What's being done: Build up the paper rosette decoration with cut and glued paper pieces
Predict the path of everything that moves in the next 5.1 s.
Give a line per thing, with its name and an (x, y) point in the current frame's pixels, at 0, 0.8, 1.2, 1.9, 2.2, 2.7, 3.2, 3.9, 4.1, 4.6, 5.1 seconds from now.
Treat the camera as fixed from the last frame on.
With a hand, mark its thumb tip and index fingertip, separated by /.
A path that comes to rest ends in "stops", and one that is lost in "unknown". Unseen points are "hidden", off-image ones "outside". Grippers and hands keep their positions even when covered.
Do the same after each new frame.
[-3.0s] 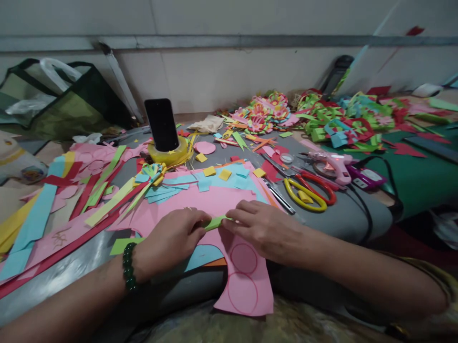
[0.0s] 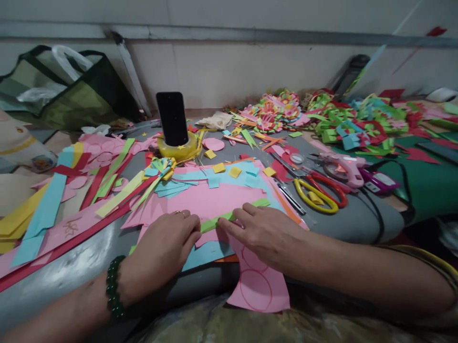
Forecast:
long green paper strip: (205, 227) (201, 228) (200, 230) (194, 233) (191, 233) (194, 229) (192, 229) (190, 229) (191, 229) stops
left hand: (198, 230)/(195, 238) (194, 231)/(190, 243) (191, 232)/(186, 246) (181, 238)/(177, 245) (174, 239)/(169, 252) (180, 235)/(177, 244) (171, 238)/(165, 252) (165, 237)/(158, 252) (163, 238)/(158, 246) (170, 244)/(197, 235) (166, 248)/(197, 234)
right hand: (240, 233)/(225, 226) (227, 242)/(212, 234) (226, 241)/(215, 237) (224, 242)/(211, 237) (225, 241)/(211, 236) (234, 232)/(219, 228) (232, 235)/(217, 232) (234, 232)/(217, 231) (234, 233)/(217, 232) (232, 234)/(220, 233) (237, 235)/(228, 233)

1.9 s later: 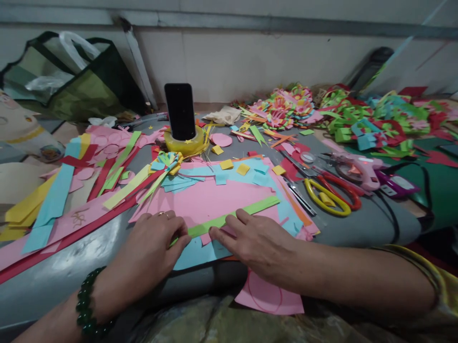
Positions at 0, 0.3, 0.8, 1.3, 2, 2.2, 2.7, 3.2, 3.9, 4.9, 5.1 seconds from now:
long green paper strip: (200, 230) (197, 230) (200, 226) (199, 226) (197, 226) (197, 226) (200, 224) (200, 224) (203, 222) stops
left hand: (188, 234)/(183, 241) (181, 235)/(175, 248) (187, 231)/(184, 240) (177, 234)/(171, 247) (172, 233)/(164, 247) (170, 234)/(164, 242) (176, 240)/(203, 232) (173, 243)/(203, 231) (185, 230)/(191, 224) (168, 237)/(177, 215) (156, 245)/(186, 232)
right hand: (231, 241)/(217, 235) (232, 240)/(218, 234) (242, 231)/(225, 226) (239, 234)/(224, 230) (242, 231)/(223, 230) (241, 232)/(224, 230) (239, 233)/(227, 232) (244, 234)/(235, 231) (242, 229)/(222, 226) (242, 228)/(223, 231) (242, 228)/(224, 232)

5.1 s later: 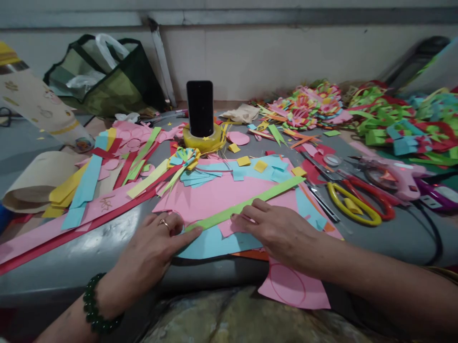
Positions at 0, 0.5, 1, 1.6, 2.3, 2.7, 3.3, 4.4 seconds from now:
long green paper strip: (220, 216) (222, 216) (220, 218) (221, 217) (233, 213) (237, 211) (223, 203) (210, 213)
left hand: (174, 236)/(202, 227) (180, 244)/(202, 238) (177, 249)/(201, 238) (211, 259)/(213, 230) (224, 243)/(224, 226) (210, 227)/(225, 228) (225, 242)/(219, 211) (242, 268)/(249, 214)
right hand: (258, 228)/(240, 230) (250, 231)/(234, 231) (244, 232)/(229, 229) (254, 231)/(239, 228) (286, 208)/(277, 208) (271, 224)/(254, 214) (239, 247)/(227, 211) (246, 247)/(239, 215)

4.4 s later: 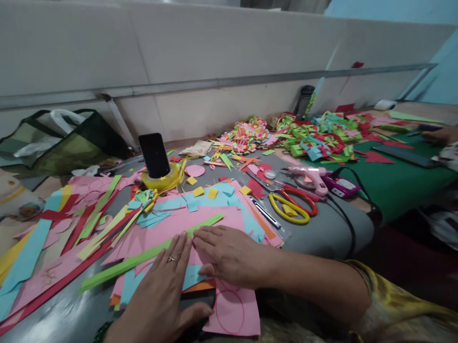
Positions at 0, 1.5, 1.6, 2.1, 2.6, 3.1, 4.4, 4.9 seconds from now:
long green paper strip: (159, 250) (159, 251) (160, 251) (163, 251) (172, 245) (168, 249) (172, 246) (169, 247)
black and silver craft knife: (266, 212) (266, 212) (266, 212) (261, 207) (258, 202) (262, 208) (277, 224) (233, 240)
left hand: (201, 300)/(190, 241) (213, 285)/(193, 241) (210, 284)/(193, 241) (210, 277)/(202, 237) (235, 270)/(220, 226) (233, 245)/(231, 222) (239, 288)/(236, 228) (240, 289)/(235, 227)
right hand: (198, 275)/(193, 244) (225, 245)/(233, 234) (224, 247)/(228, 230) (265, 213)/(267, 215) (231, 218)/(233, 220) (268, 213)/(271, 212) (301, 237)/(289, 229) (257, 232)/(251, 232)

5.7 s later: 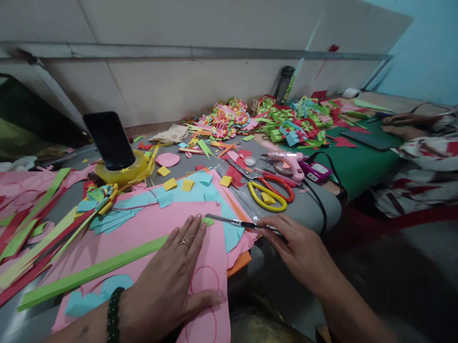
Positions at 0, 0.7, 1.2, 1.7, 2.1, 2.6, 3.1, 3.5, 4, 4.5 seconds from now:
long green paper strip: (125, 258) (126, 255) (127, 257) (149, 252) (146, 254) (145, 253) (148, 254) (151, 255) (159, 251) (158, 253)
black and silver craft knife: (245, 224) (242, 225) (244, 232) (249, 231) (248, 235) (243, 239) (241, 242) (244, 237) (242, 236) (238, 242)
left hand: (215, 296)/(208, 225) (218, 296)/(210, 224) (217, 297)/(210, 225) (233, 298)/(219, 223) (218, 301)/(207, 228) (215, 300)/(205, 226) unknown
right hand: (263, 229)/(257, 226) (259, 228)/(253, 226) (260, 235)/(254, 234) (261, 234)/(255, 231) (262, 236)/(256, 235) (259, 241)/(253, 240) (257, 244)/(251, 242) (259, 240)/(252, 237) (258, 239)/(252, 238) (256, 243)/(249, 243)

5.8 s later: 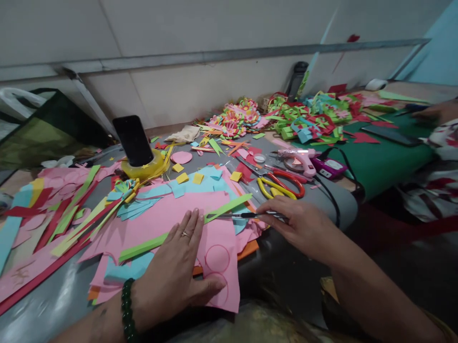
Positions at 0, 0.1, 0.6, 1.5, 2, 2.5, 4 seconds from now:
long green paper strip: (184, 228) (185, 228) (190, 225) (196, 223) stops
black and silver craft knife: (245, 215) (242, 218) (242, 222) (242, 222) (241, 227) (251, 221) (255, 219)
right hand: (262, 215)/(257, 216) (257, 217)/(253, 217) (257, 224)/(254, 225) (255, 221)/(252, 221) (254, 227)/(252, 229) (264, 221)/(261, 222) (270, 220)/(266, 220)

